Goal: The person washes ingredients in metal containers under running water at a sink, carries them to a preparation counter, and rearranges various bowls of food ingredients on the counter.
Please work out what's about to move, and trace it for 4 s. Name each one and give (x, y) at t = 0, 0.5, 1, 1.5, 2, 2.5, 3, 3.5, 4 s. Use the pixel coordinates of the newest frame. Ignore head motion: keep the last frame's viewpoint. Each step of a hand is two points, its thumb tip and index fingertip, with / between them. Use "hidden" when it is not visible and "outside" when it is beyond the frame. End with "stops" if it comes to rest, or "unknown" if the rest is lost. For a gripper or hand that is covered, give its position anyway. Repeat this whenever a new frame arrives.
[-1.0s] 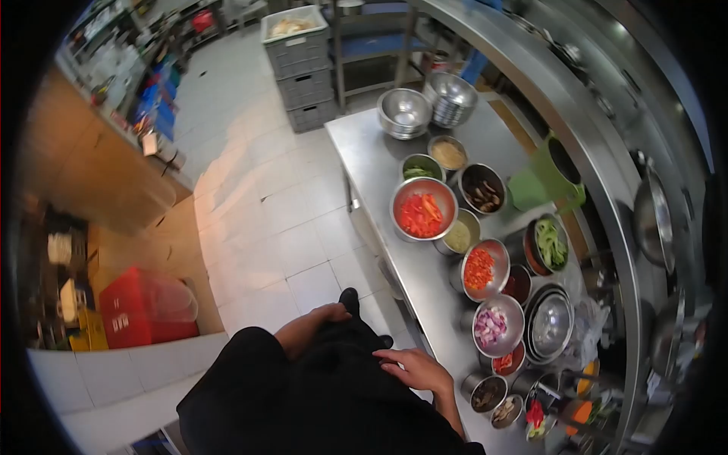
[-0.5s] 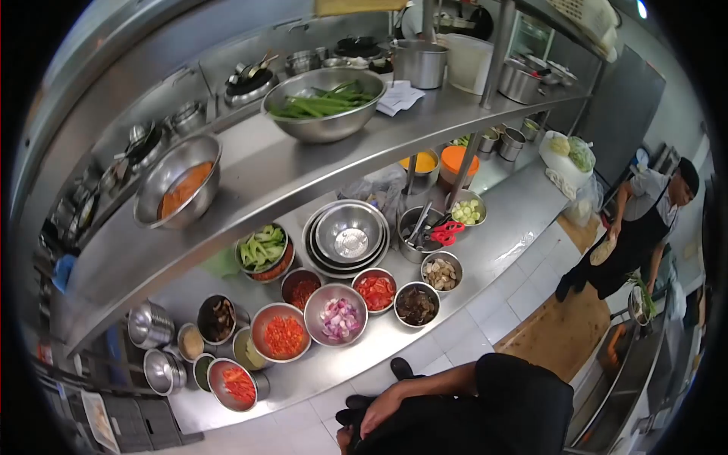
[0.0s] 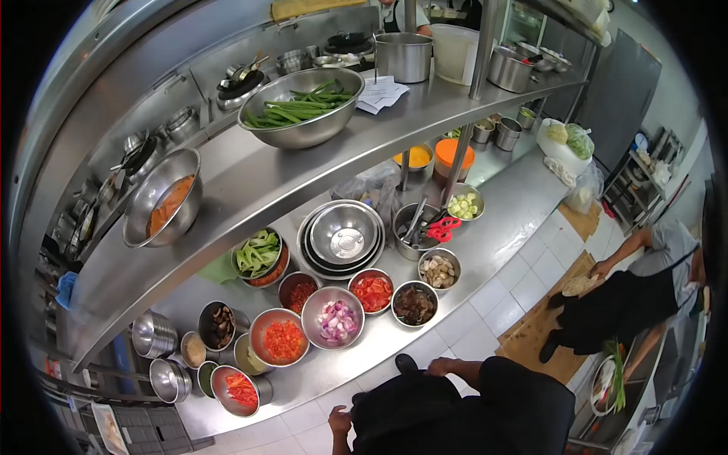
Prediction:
left hand: (355, 412)/(346, 408) (362, 423)/(357, 428) (360, 413)/(358, 414) (354, 417)/(350, 417) (384, 412)/(382, 405) (374, 417)/(371, 407) (377, 411)/(382, 411) (379, 407)/(375, 411) (369, 415)/(369, 419)
right hand: (429, 377)/(430, 373) (414, 375)/(415, 383) (419, 367)/(423, 363) (434, 368)/(436, 365) (355, 409)/(355, 407) (359, 405)/(360, 403) (386, 383)/(388, 381) (406, 361)/(408, 359) (398, 368)/(401, 366)

